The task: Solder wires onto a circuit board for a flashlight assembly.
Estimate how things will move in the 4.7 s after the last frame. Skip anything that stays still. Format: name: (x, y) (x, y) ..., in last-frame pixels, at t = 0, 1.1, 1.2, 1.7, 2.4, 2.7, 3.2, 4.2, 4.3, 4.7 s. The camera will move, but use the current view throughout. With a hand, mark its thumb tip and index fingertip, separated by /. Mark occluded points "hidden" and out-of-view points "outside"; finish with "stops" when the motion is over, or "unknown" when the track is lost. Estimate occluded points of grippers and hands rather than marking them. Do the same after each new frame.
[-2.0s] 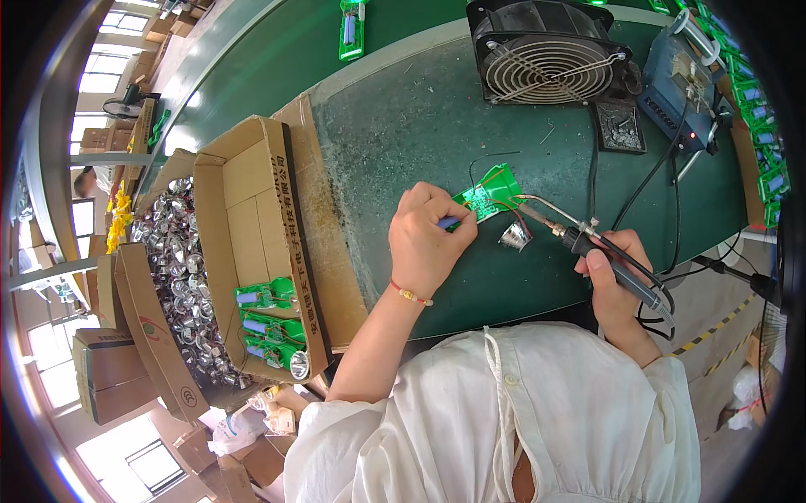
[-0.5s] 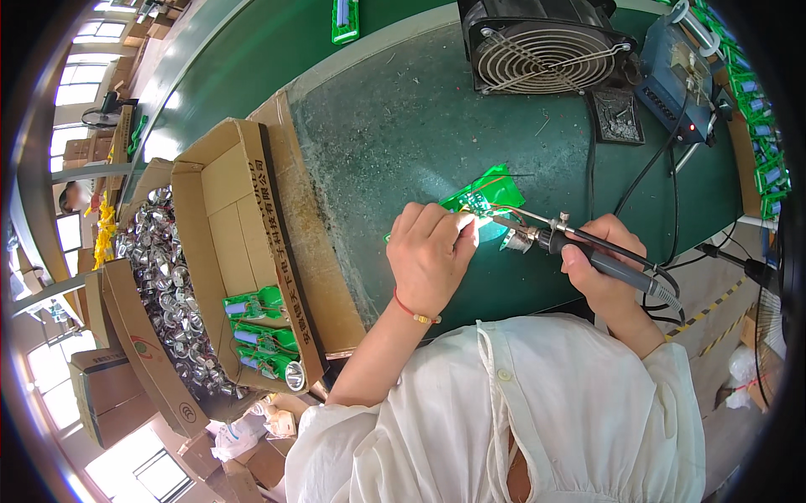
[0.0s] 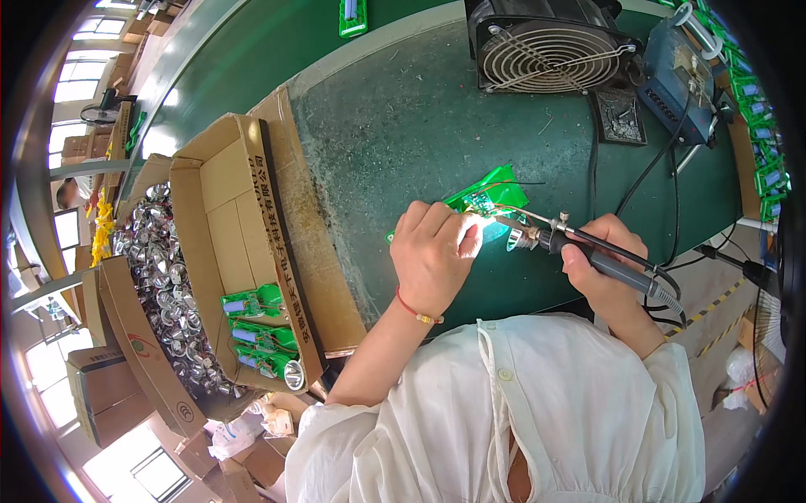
soldering iron with solder feeder: (594, 258) (596, 261) (600, 259) (609, 249) (611, 229) (625, 231) (614, 211) (623, 214) (628, 208) (660, 199)
green flashlight assembly: (461, 205) (459, 204) (460, 204) (460, 202) (453, 207) (312, 42) (329, 16) stops
green flashlight assembly: (252, 303) (252, 303) (252, 303) (252, 303) (252, 303) (252, 303) (252, 303) (215, 212) (224, 199) (409, 199)
green flashlight assembly: (262, 336) (262, 336) (262, 336) (262, 336) (262, 336) (262, 336) (262, 336) (240, 244) (251, 235) (422, 242)
left hand: (469, 227)/(469, 222) (464, 226)/(468, 223) (464, 227)/(468, 224) (459, 219)/(464, 220) (413, 235)/(408, 196) (310, 80)/(290, 79) (236, 129)/(227, 103) (231, 238)/(229, 227) (235, 225)/(233, 214) (480, 222)/(476, 205)
right hand: (563, 248)/(579, 239) (565, 252)/(578, 245) (574, 250)/(586, 240) (594, 236)/(599, 230) (601, 220)/(606, 214) (599, 213)/(605, 213) (607, 206)/(610, 202) (615, 209)/(617, 204) (621, 205)/(623, 199) (661, 196)/(658, 192)

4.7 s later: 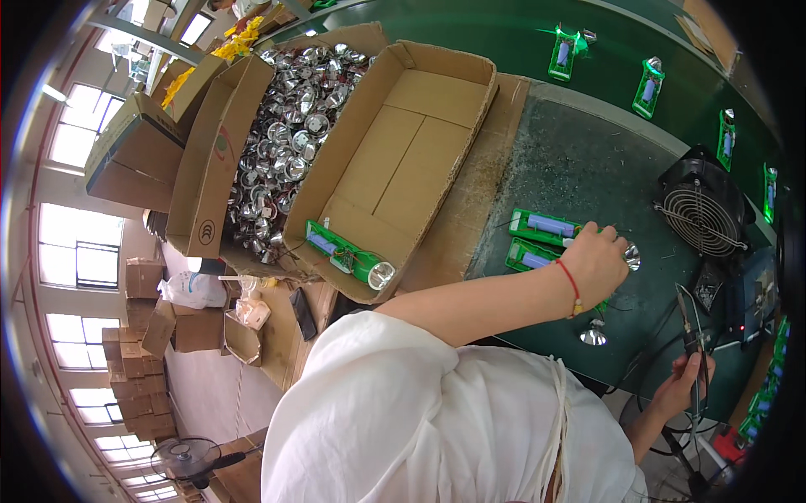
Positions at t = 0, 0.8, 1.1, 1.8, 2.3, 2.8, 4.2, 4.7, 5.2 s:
soldering iron with solder feeder: (695, 356) (686, 352) (682, 359) (671, 363) (670, 367) (668, 361) (673, 360) (664, 368) (662, 364)
green flashlight assembly: (552, 264) (562, 274) (562, 274) (562, 274) (560, 276) (560, 278) (567, 284) (556, 281) (557, 283)
left hand: (596, 282)/(602, 269) (330, 208)/(322, 202) (394, 179)/(392, 175) (470, 233)/(480, 233) (506, 247)/(518, 240) (503, 260)/(528, 245) (514, 253)/(516, 247) (508, 259)/(504, 247) (517, 259)/(503, 264)
right hand: (697, 354)/(696, 351) (686, 348)/(688, 344) (682, 353)/(683, 349) (672, 356)/(673, 354) (667, 357)/(670, 354) (666, 355)/(670, 351) (672, 355)/(675, 350) (663, 359)/(665, 356) (661, 359)/(664, 356)

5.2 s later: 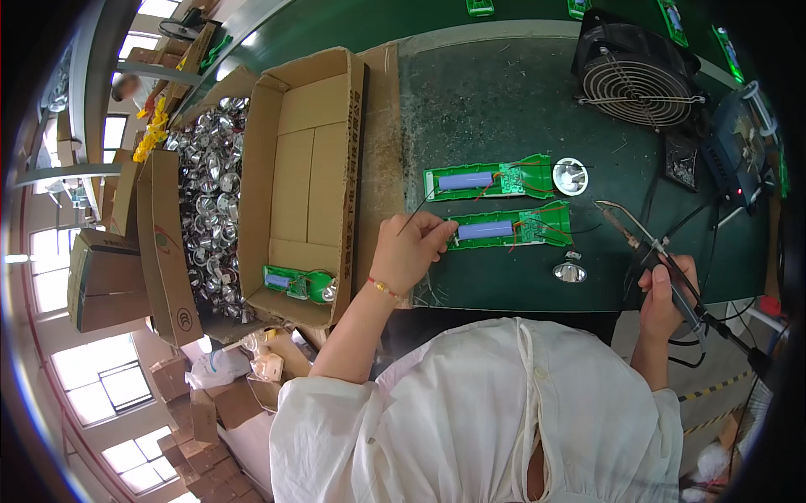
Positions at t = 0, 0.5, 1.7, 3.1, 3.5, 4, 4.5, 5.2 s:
soldering iron with solder feeder: (662, 268) (660, 273) (659, 273) (633, 261) (618, 245) (608, 240) (603, 239) (617, 246)
left hand: (453, 224)/(443, 235) (451, 222)/(440, 234) (438, 225)/(433, 227) (474, 199)/(479, 187) (499, 201)/(505, 192) (497, 190)/(495, 187) stops
right hand: (659, 264)/(662, 258) (660, 268)/(662, 262) (654, 267)/(659, 259) (621, 252)/(627, 245) (600, 236)/(608, 230) (589, 231)/(595, 225) (584, 226)/(591, 226) (603, 234)/(609, 232)

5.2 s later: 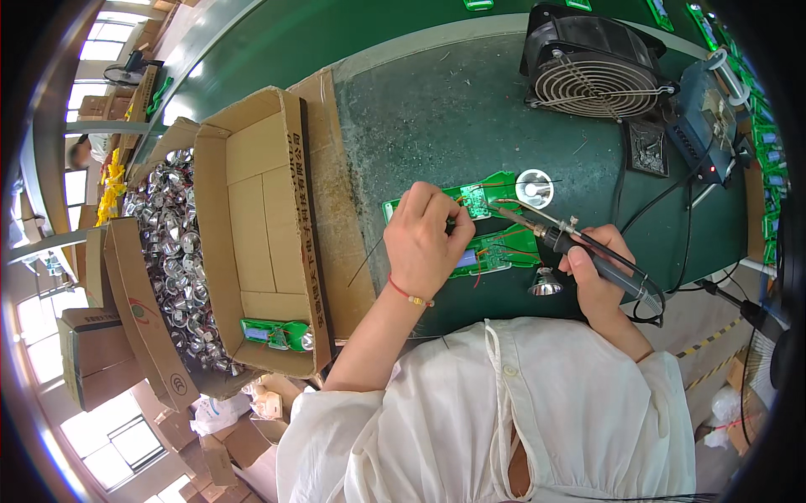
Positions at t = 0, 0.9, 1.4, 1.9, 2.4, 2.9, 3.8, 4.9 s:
soldering iron with solder feeder: (587, 254) (586, 258) (580, 255) (587, 256) (614, 239) (624, 248) (600, 299) (603, 294)
green flashlight assembly: (452, 201) (455, 199) (455, 199) (457, 202) (464, 177) (359, 14) (419, 52) (419, 52)
left hand: (456, 210)/(453, 214) (456, 217)/(461, 207) (467, 220)/(466, 213) (464, 221)/(465, 216) (411, 207)/(421, 170) (379, 44)/(335, 24) (481, 262)/(481, 257) (478, 257)/(474, 257)
right hand: (571, 245)/(577, 240) (567, 250)/(573, 242) (559, 248)/(566, 241) (569, 248)/(577, 241) (606, 230)/(608, 227) (617, 239)/(620, 237) (584, 292)/(591, 283) (588, 285)/(595, 277)

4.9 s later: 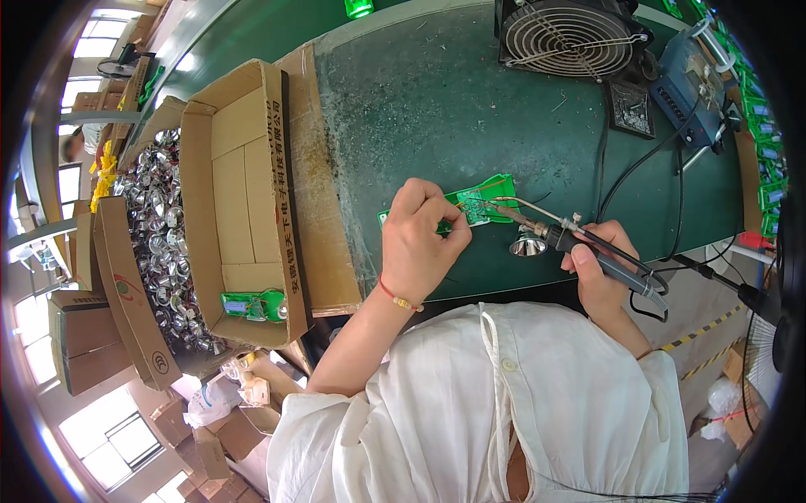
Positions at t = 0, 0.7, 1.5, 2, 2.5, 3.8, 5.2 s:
soldering iron with solder feeder: (592, 254) (591, 258) (582, 256) (578, 255) (588, 253) (612, 231) (636, 241)
green flashlight assembly: (453, 209) (450, 212) (455, 206) (454, 209) (453, 209) (334, 4) outside
green flashlight assembly: (253, 306) (253, 306) (253, 306) (253, 306) (253, 306) (253, 306) (463, 180)
left hand: (457, 218)/(452, 216) (408, 252)/(404, 240) (456, 225)/(459, 217) (458, 223)/(458, 221) (463, 224)/(460, 224) (345, 29)/(312, 21) (431, 213)/(433, 173)
right hand: (575, 244)/(582, 237) (575, 252)/(581, 243) (564, 252)/(572, 243) (559, 250)/(569, 244) (572, 245)/(578, 241) (594, 216)/(598, 219) (634, 230)/(634, 227)

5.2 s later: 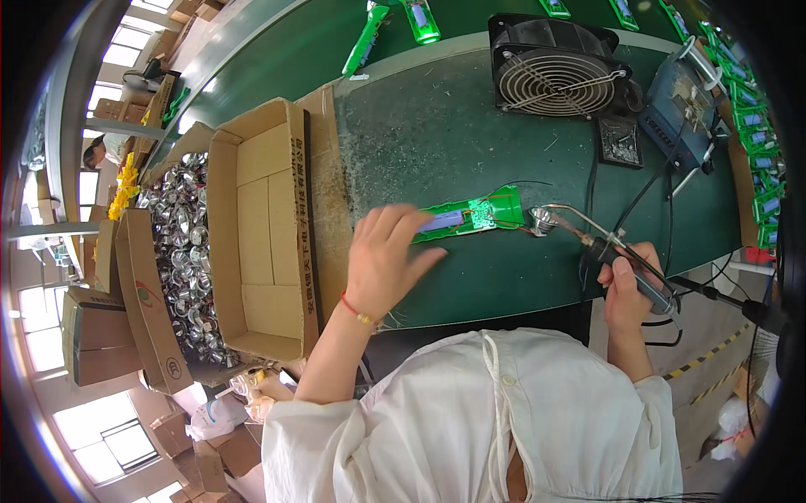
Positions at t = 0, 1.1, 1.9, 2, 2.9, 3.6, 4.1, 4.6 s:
soldering iron with solder feeder: (622, 265) (567, 264) (576, 263) stops
left hand: (432, 247)/(433, 212) (464, 223)/(465, 219) (464, 225)/(464, 219) (464, 224)/(463, 219) (447, 243)/(451, 227) (462, 236)/(464, 231) (462, 236)/(464, 231) (457, 236)/(462, 224)
right hand: (618, 256)/(620, 253) (548, 255)/(556, 250) (562, 252)/(568, 248) (565, 253)/(570, 249) (561, 260)/(568, 253) (559, 260)/(566, 256) (559, 262)/(567, 256) (564, 257)/(570, 251)

